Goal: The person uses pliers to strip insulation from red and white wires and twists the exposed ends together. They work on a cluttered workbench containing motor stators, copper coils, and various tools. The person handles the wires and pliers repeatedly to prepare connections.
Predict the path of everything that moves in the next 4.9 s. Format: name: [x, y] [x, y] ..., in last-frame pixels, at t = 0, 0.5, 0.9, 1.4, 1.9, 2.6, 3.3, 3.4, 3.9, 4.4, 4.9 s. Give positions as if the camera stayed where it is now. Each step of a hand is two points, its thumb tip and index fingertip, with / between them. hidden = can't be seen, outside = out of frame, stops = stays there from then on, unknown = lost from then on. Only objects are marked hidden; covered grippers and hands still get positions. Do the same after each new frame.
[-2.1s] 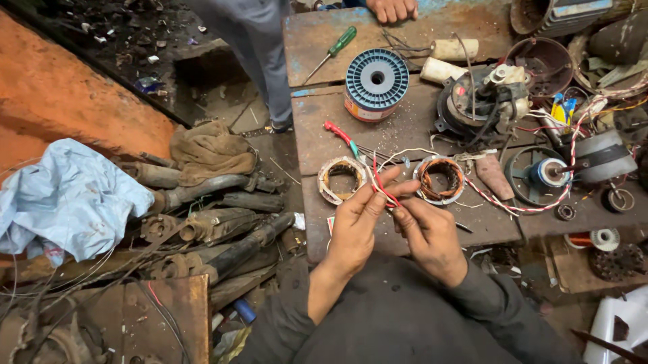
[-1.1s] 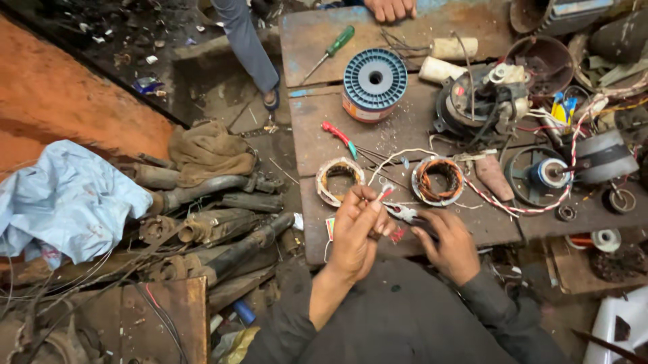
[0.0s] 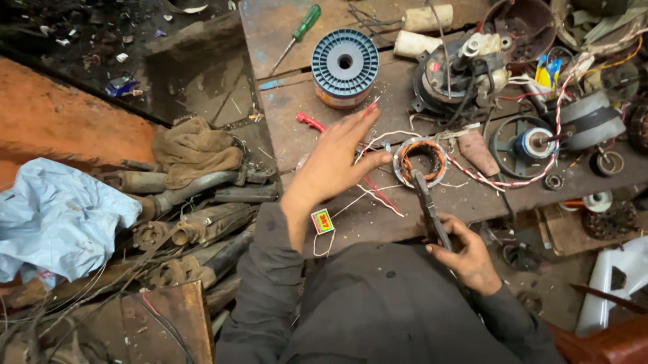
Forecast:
metal pliers: [429, 209] [423, 180] [409, 206] [435, 191] [427, 200] [394, 234] [395, 231] [379, 248] [395, 256] [412, 240] [427, 247]
red wire: [370, 184] [380, 145] [389, 192] [336, 194] [374, 199] [353, 242] [337, 246] [336, 263] [366, 264] [383, 238] [375, 231]
white wire: [371, 192] [359, 183] stops
left hand: [383, 160]/[372, 112] [370, 154]/[371, 133] [386, 196]/[383, 187] [332, 196]/[333, 190] [370, 204]/[371, 198] [367, 238]/[363, 234] [331, 275]/[350, 261] [308, 242]/[324, 212] [396, 266]/[362, 271] [394, 243]/[366, 260] [402, 257]/[392, 235]
right hand: [430, 251]/[437, 243] [419, 229]/[422, 214] [406, 242]/[421, 234] [427, 242]/[408, 213] [419, 240]/[410, 213] [386, 259]/[406, 239] [393, 254]/[404, 240] [395, 263]/[401, 245] [410, 280]/[411, 265] [408, 290]/[392, 260] [416, 278]/[416, 261]

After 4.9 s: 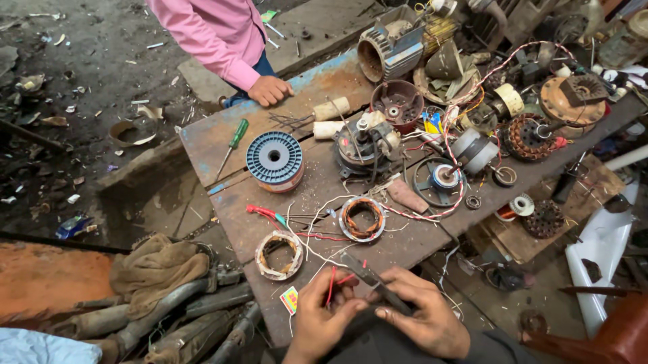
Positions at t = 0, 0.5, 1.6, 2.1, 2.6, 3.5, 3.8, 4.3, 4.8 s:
metal pliers: [375, 282] [376, 282] [348, 280] [347, 286] [357, 294] [418, 208] [414, 222] [408, 209] [408, 209]
red wire: [332, 283] [333, 292] [317, 289] [320, 281] [334, 299] [308, 270] [293, 258] [293, 284] [333, 278]
left hand: [362, 300]/[348, 282] [343, 300]/[338, 292] [330, 291]/[322, 274] [335, 298]/[331, 281] [366, 310]/[338, 285] [315, 277]/[321, 251] [303, 264]/[303, 234] [302, 297]/[313, 268] [283, 349]/[291, 347]
right hand: [379, 315]/[374, 299] [377, 318]/[374, 294] [377, 297]/[369, 279] [382, 298]/[372, 284] [377, 315]/[372, 295] [418, 243]/[427, 226] [411, 250]/[420, 231] [339, 274]/[337, 270] [373, 230]/[375, 233]

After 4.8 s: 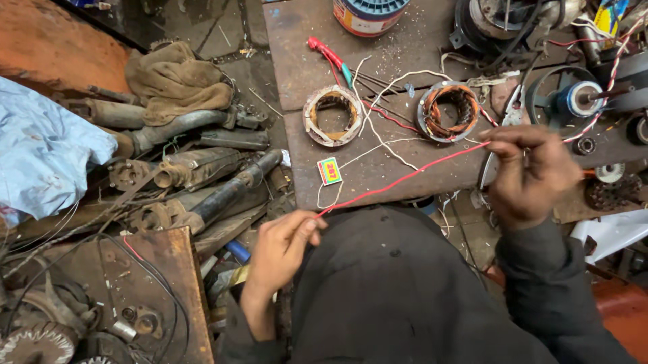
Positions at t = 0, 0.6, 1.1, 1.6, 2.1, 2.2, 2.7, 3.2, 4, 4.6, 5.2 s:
red wire: [403, 178] [374, 226] [348, 206] [398, 199] [421, 147] [419, 145] [407, 121] [407, 121] [403, 116] [420, 108] [420, 108]
white wire: [377, 136] [377, 136] [375, 124] [449, 79] [456, 107] [452, 111] [388, 168] [339, 221] [303, 217] [378, 178] [350, 155]
left hand: [311, 222]/[317, 221] [361, 233]/[369, 229] [342, 215]/[350, 207] [351, 181]/[365, 175] [393, 131]/[401, 125] [391, 131]/[398, 123] [385, 155]/[399, 140] [294, 204]/[310, 198] [285, 206]/[295, 205] [374, 183]/[384, 173] [343, 156]/[346, 146]
right hand: [488, 143]/[488, 147] [392, 210]/[398, 206] [397, 155]/[407, 153] [463, 162]/[464, 155] [471, 174]/[478, 168] [468, 170]/[475, 164] [435, 205]/[437, 195] [406, 189]/[406, 176] [431, 84]/[432, 73] [384, 145]/[385, 118] [415, 151]/[415, 139]

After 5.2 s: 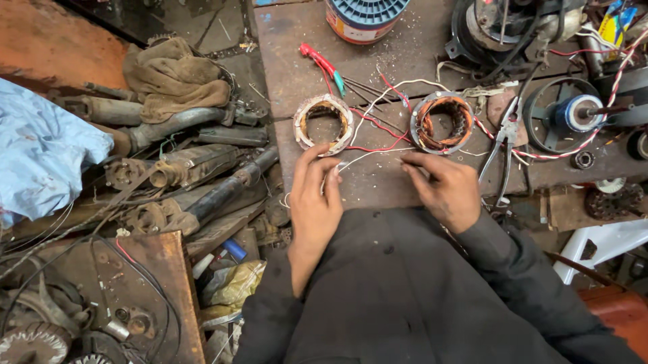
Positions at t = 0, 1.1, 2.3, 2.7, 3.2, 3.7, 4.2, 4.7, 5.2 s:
white wire: [337, 172] [360, 200] [350, 198] stops
left hand: [331, 171]/[335, 162] [381, 160]/[386, 153] [375, 158]/[381, 149] [376, 156]/[381, 151] [376, 156]/[381, 149] [374, 155]/[377, 151] [377, 156]/[380, 153] [373, 153]/[376, 152] [372, 153]/[375, 153]
right hand: [405, 167]/[406, 155] [401, 168]/[395, 156] [394, 161]/[390, 149] [391, 162]/[389, 150] [392, 161]/[393, 150] [397, 160]/[400, 153] [392, 142]/[395, 134] [385, 167]/[386, 159] [384, 165]/[386, 156]

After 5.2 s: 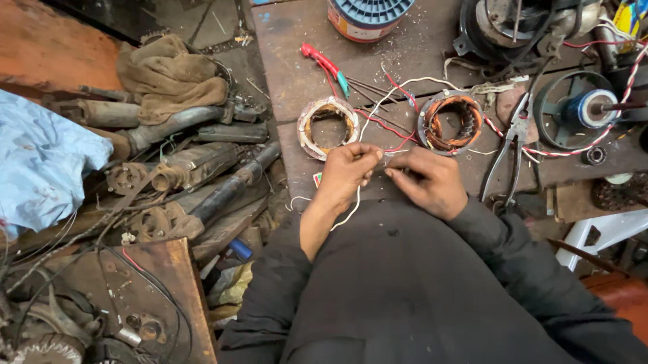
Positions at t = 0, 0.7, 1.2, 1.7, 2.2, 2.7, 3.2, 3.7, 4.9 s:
right hand: [390, 168]/[392, 160] [390, 155]/[391, 148] [393, 160]/[394, 152] [391, 153]/[393, 144] [393, 156]/[393, 147] [393, 162]/[393, 152] [393, 168]/[394, 161] [403, 164]/[392, 148] [404, 164]/[413, 153]

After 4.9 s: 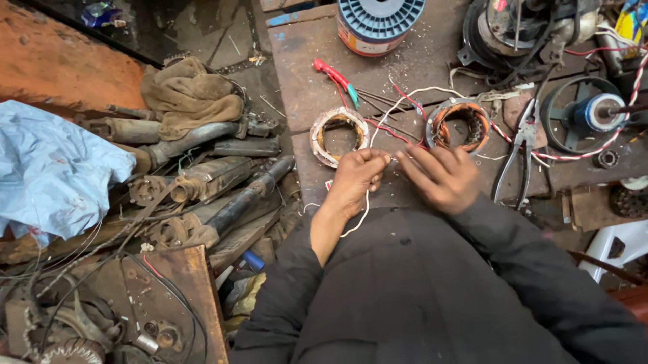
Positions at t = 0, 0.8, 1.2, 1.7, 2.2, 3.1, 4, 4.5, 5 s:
metal pliers: [521, 147] [521, 147] [521, 147] [521, 147] [521, 147] [480, 208] [413, 189] [406, 191] [405, 177]
white wire: [367, 202] [364, 202] [368, 203] [368, 203] [368, 204] [370, 208] [374, 212] [380, 210] [382, 213]
right hand: [406, 168]/[415, 158] [395, 157]/[402, 152] [392, 155]/[403, 159] [398, 154]/[406, 154] [433, 169]/[444, 159] [480, 229]/[460, 230] [409, 218]/[401, 208] [403, 222]/[401, 209] [401, 206]/[399, 216]

